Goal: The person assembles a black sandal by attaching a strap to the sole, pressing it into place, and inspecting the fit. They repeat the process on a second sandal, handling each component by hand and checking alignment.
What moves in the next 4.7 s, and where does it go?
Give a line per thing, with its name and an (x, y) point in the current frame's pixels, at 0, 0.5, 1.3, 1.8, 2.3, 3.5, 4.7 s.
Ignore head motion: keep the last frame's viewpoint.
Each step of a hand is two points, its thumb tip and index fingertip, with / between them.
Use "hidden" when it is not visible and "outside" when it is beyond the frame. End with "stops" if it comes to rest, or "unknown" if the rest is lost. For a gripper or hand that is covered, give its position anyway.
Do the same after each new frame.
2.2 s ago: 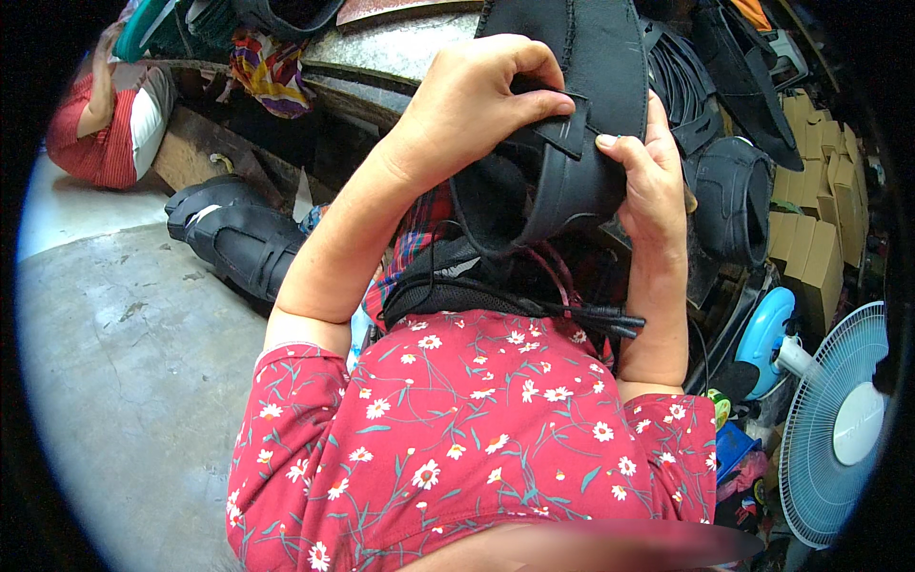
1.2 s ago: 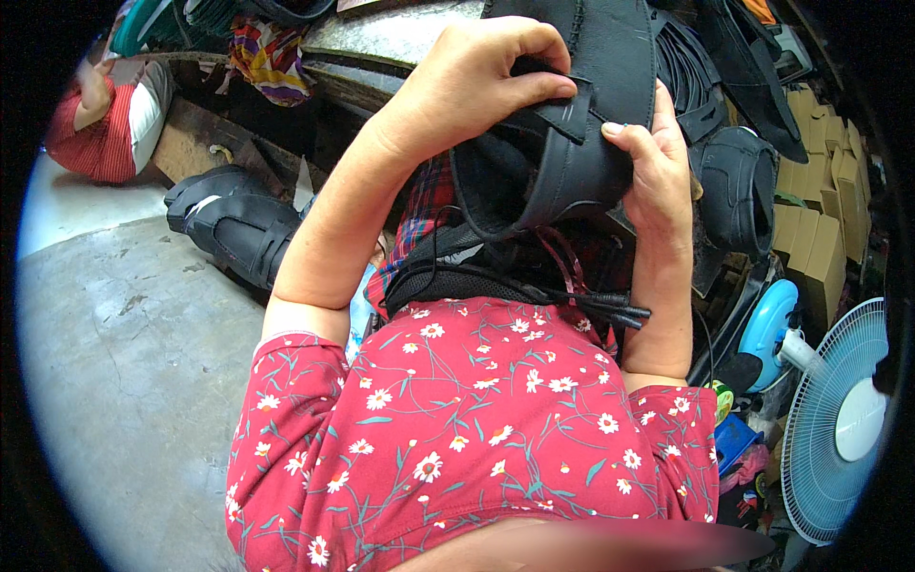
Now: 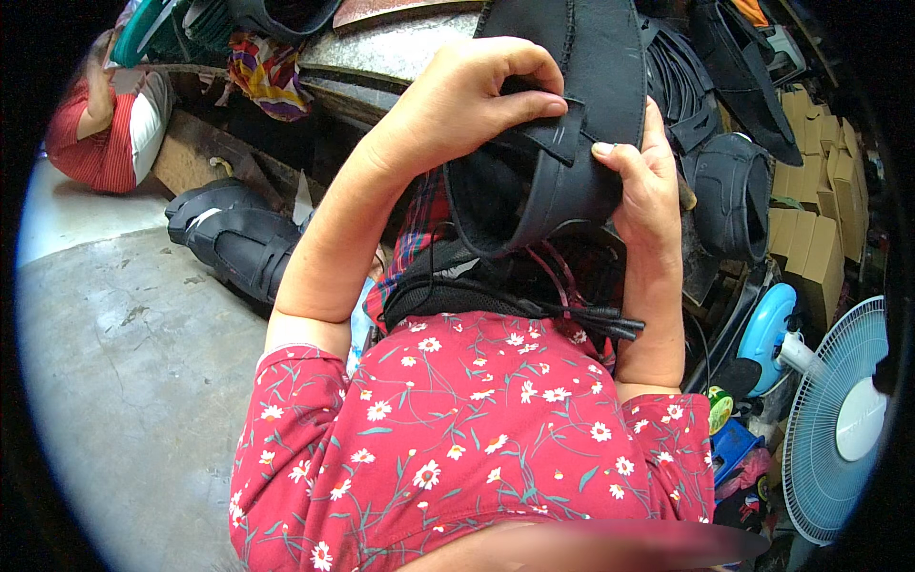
black leather shoe upper with strap: (563, 117) (564, 117) (565, 119) (568, 117) (571, 120) (583, 114) (588, 121)
left hand: (557, 110)/(549, 91) (560, 110)/(543, 88) (566, 109)/(553, 89) (570, 110)/(556, 91) (571, 111)/(551, 88) (541, 166)/(573, 141) (574, 120)/(574, 101)

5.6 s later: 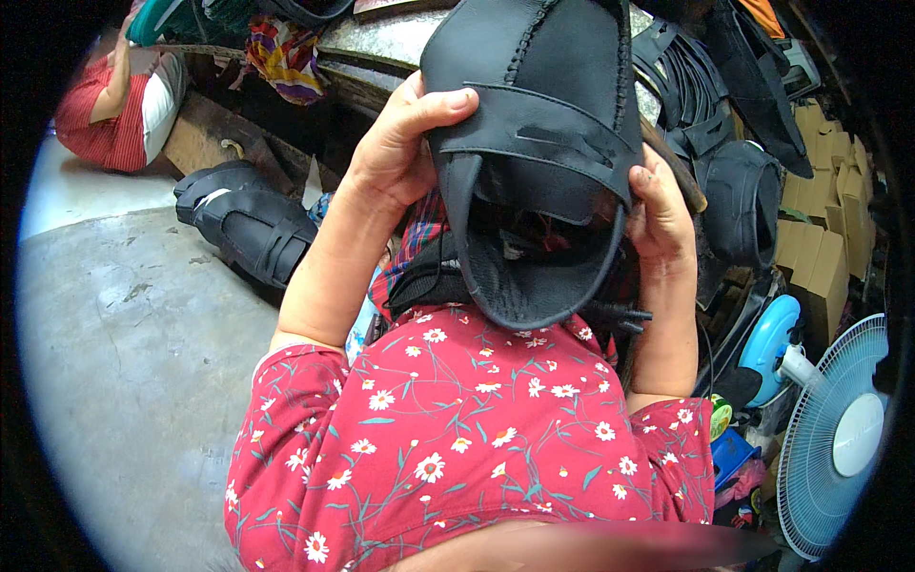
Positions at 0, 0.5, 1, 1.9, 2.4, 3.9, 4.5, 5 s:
black leather shoe upper with strap: (536, 136) (556, 153) (583, 130) (564, 121) (579, 133) (563, 122) (579, 134) (575, 145)
left hand: (470, 97)/(490, 70) (478, 122)/(515, 91) (510, 92)/(532, 70) (511, 94)/(538, 66) (493, 100)/(518, 66) (501, 102)/(522, 69) (527, 113)/(541, 81) (485, 107)/(519, 67)
right hand: (626, 170)/(599, 126) (666, 174)/(656, 136) (678, 141)/(662, 108) (618, 190)/(624, 171) (677, 166)/(654, 115) (633, 198)/(670, 157) (622, 202)/(628, 179) (683, 186)/(649, 126)

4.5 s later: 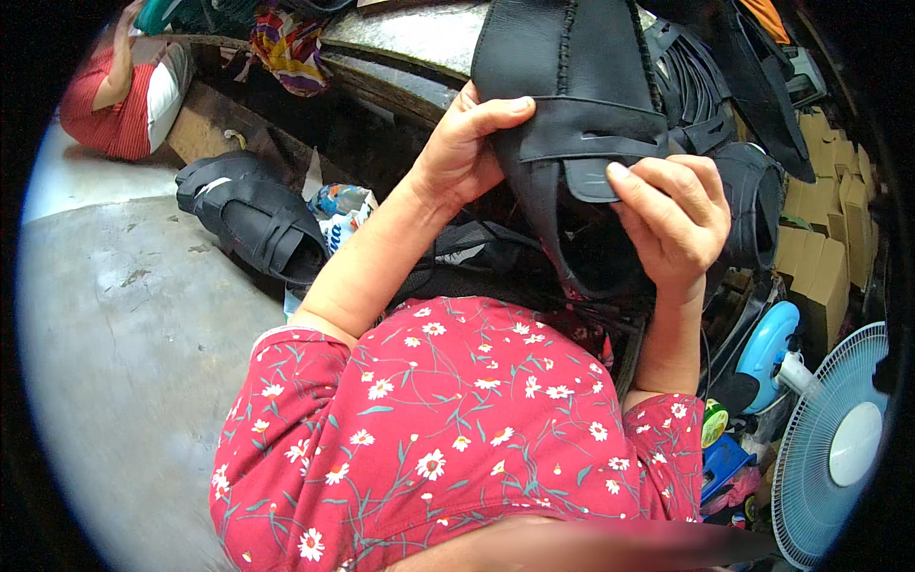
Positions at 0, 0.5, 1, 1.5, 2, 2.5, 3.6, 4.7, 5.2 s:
black leather shoe upper with strap: (575, 126) (571, 138) (580, 139) (602, 147) (602, 136) (581, 131) (620, 131) (611, 103) (589, 88)
left hand: (524, 104)/(539, 74) (481, 98)/(516, 60) (493, 104)/(549, 99) (517, 118)/(552, 90) (522, 107)/(554, 76) (485, 104)/(522, 69) (621, 116)/(618, 100) (557, 84)/(564, 53) (485, 39)/(524, 57)
right hand: (618, 195)/(624, 171) (680, 180)/(648, 122) (661, 177)/(634, 119) (699, 185)/(671, 128) (684, 167)/(666, 113) (677, 172)/(665, 110) (657, 153)/(660, 109) (668, 151)/(672, 110) (684, 129)/(660, 107)

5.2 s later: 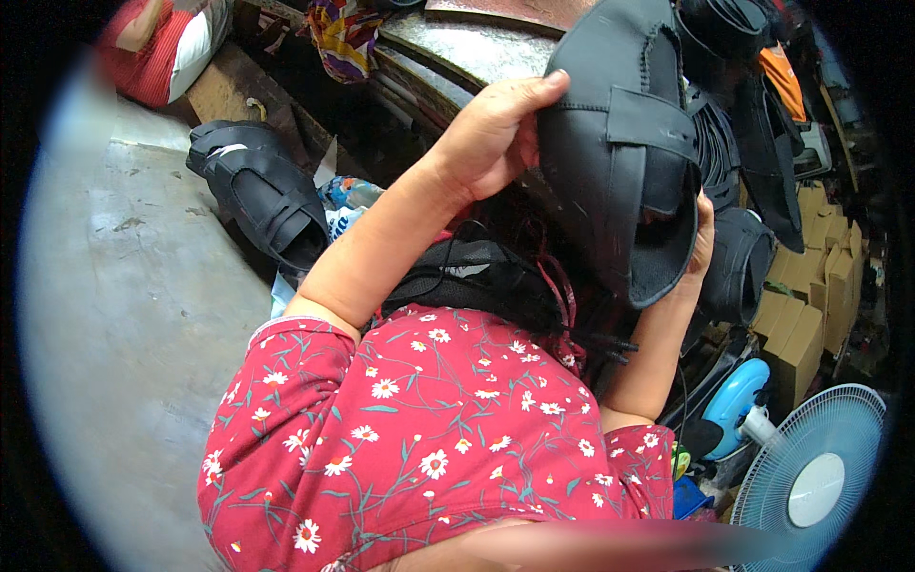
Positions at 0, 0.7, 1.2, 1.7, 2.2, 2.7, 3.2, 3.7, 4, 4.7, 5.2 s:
black leather shoe upper with strap: (623, 140) (625, 145) (635, 146) (631, 147) (627, 150) (625, 147) (617, 145) (610, 164) (596, 157) (638, 173) (631, 175)
left hand: (551, 77)/(578, 102) (597, 85)/(609, 95) (609, 88)/(627, 104) (622, 106)/(631, 120) (621, 106)/(626, 125) (614, 128)/(621, 111) (542, 101)/(571, 87) (510, 129)/(561, 119) (495, 127)/(540, 109) (594, 178)/(644, 159) (597, 167)/(639, 171)
right hand: (695, 191)/(678, 168) (690, 192)/(693, 159) (666, 146)/(673, 135) (673, 131)/(685, 122) (634, 159)/(644, 153) (646, 196)/(643, 167) (702, 212)/(669, 166) (667, 231)/(663, 187) (669, 236)/(666, 169) (650, 213)/(662, 163) (669, 206)/(660, 170)

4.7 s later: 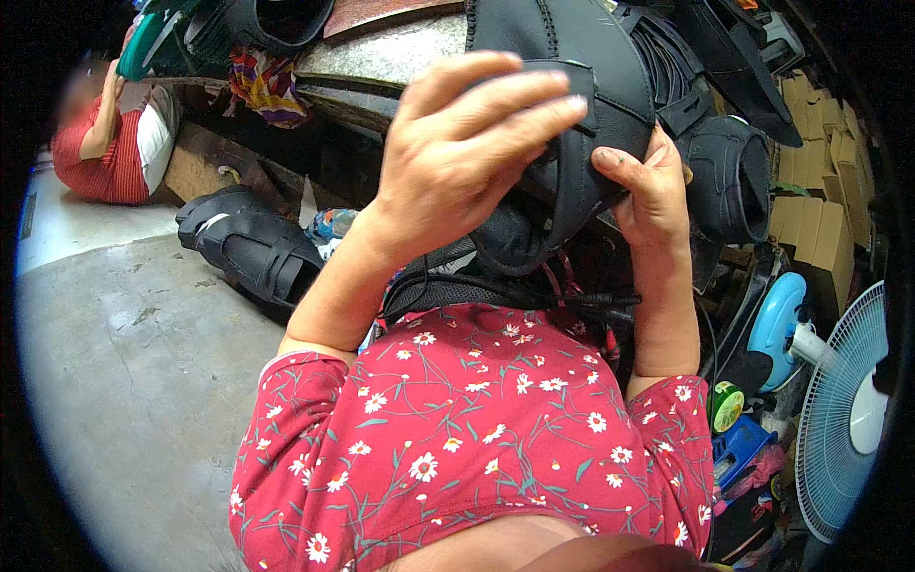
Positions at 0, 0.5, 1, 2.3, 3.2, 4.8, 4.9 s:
black leather shoe upper with strap: (572, 114) (565, 119) (568, 103) (550, 94) (545, 98) stops
left hand: (518, 139)/(555, 98) (525, 125)/(566, 112) (485, 95)/(489, 62) (520, 50)/(523, 34) (534, 52)/(540, 55) (540, 105)/(540, 59) (539, 101)/(539, 60)
right hand: (597, 152)/(598, 94) (620, 138)/(602, 102) (644, 137)/(640, 104) (565, 94)/(592, 93) (558, 117)/(585, 108) (556, 92)/(573, 104) (554, 92)/(572, 102)

